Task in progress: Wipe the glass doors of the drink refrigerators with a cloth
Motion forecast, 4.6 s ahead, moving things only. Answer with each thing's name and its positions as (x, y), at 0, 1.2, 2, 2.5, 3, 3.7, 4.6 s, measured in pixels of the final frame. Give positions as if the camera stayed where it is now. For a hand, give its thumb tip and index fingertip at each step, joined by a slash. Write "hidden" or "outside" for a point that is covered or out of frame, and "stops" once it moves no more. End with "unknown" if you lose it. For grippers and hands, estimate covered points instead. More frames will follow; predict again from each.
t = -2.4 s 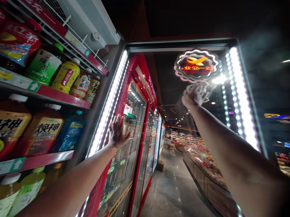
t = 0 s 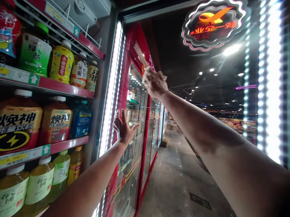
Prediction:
off-white cleaning cloth: (151, 78) (204, 84) (251, 70) (257, 87) (237, 91) (214, 97) (178, 103)
left hand: (138, 123)/(123, 109) (143, 131)/(134, 119) (147, 133)/(135, 119) (151, 142)/(134, 126) (152, 147)/(133, 129) (150, 149)/(134, 133) (142, 164)/(133, 137)
right hand: (143, 85)/(138, 78) (200, 90)/(193, 82) (241, 80)/(236, 71) (247, 100)/(243, 86) unknown

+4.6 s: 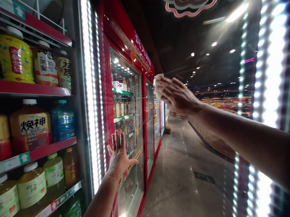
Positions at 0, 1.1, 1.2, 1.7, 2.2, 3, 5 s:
off-white cleaning cloth: (163, 87) (129, 82) (118, 97) (104, 105) (100, 116) (132, 117) (252, 115)
left hand: (135, 157)/(121, 132) (134, 172)/(122, 145) (134, 172)/(122, 146) (134, 171)/(121, 150) (133, 170)/(121, 148) (133, 169)/(121, 148) (136, 173)/(128, 160)
right hand: (160, 97)/(153, 88) (124, 94)/(120, 84) (117, 104)/(113, 97) (102, 109)/(98, 103) (97, 119)/(94, 114) (133, 123)/(127, 116) (247, 122)/(237, 108)

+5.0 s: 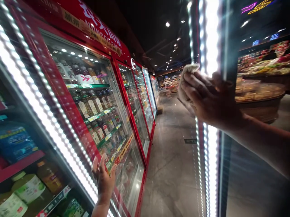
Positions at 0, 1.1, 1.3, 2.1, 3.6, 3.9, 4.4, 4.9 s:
off-white cleaning cloth: (189, 86) (189, 111) (170, 132) (143, 125) (92, 117) (85, 131) (69, 131) (75, 138)
left hand: (114, 163)/(104, 155) (131, 170)/(108, 160) (131, 171)/(107, 161) (129, 174)/(109, 163) (116, 172)/(100, 163) (116, 172)/(100, 165) (110, 176)/(101, 166) (110, 176)/(99, 167)
right hand: (187, 94)/(178, 81) (176, 127)/(178, 110) (167, 140)/(157, 131) (141, 133)/(131, 119) (93, 128)/(77, 120) (84, 137)/(71, 132) (64, 137)/(60, 132) (73, 144)/(65, 139)

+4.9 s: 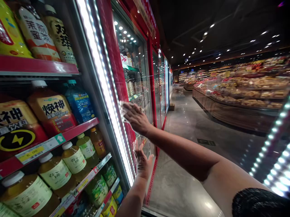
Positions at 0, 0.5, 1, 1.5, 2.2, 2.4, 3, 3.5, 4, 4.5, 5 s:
off-white cleaning cloth: (129, 112) (143, 110) (162, 110) (187, 116) (239, 116) (260, 123) outside outside outside outside (269, 140)
left hand: (149, 154)/(143, 143) (149, 154)/(143, 142) (156, 155)/(143, 141) (163, 154)/(141, 141) (178, 160)/(158, 144) (178, 159)/(157, 144) (183, 160)/(157, 145) (180, 161)/(160, 147) (187, 167)/(160, 152) (184, 168)/(163, 154) (167, 158)/(150, 141)
right hand: (127, 117)/(120, 111) (142, 120)/(133, 113) (160, 122)/(151, 113) (185, 126)/(175, 117) (233, 129)/(222, 115) (249, 136)/(240, 121) outside outside outside (286, 160)/outside (246, 152)/(251, 135)

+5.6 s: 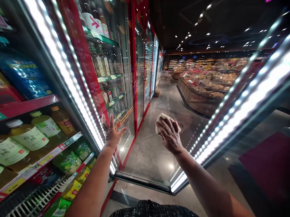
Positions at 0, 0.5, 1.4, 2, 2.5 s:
off-white cleaning cloth: (166, 124) (155, 120) (128, 121) (105, 108) (93, 108)
left hand: (126, 126)/(112, 114) (126, 126)/(116, 115) (112, 127)/(107, 116) (113, 127)/(95, 116) (109, 126)/(94, 118)
right hand: (162, 131)/(156, 122) (152, 127)/(147, 117) (126, 126)/(119, 120) (103, 117)/(97, 111) (90, 115)/(86, 110)

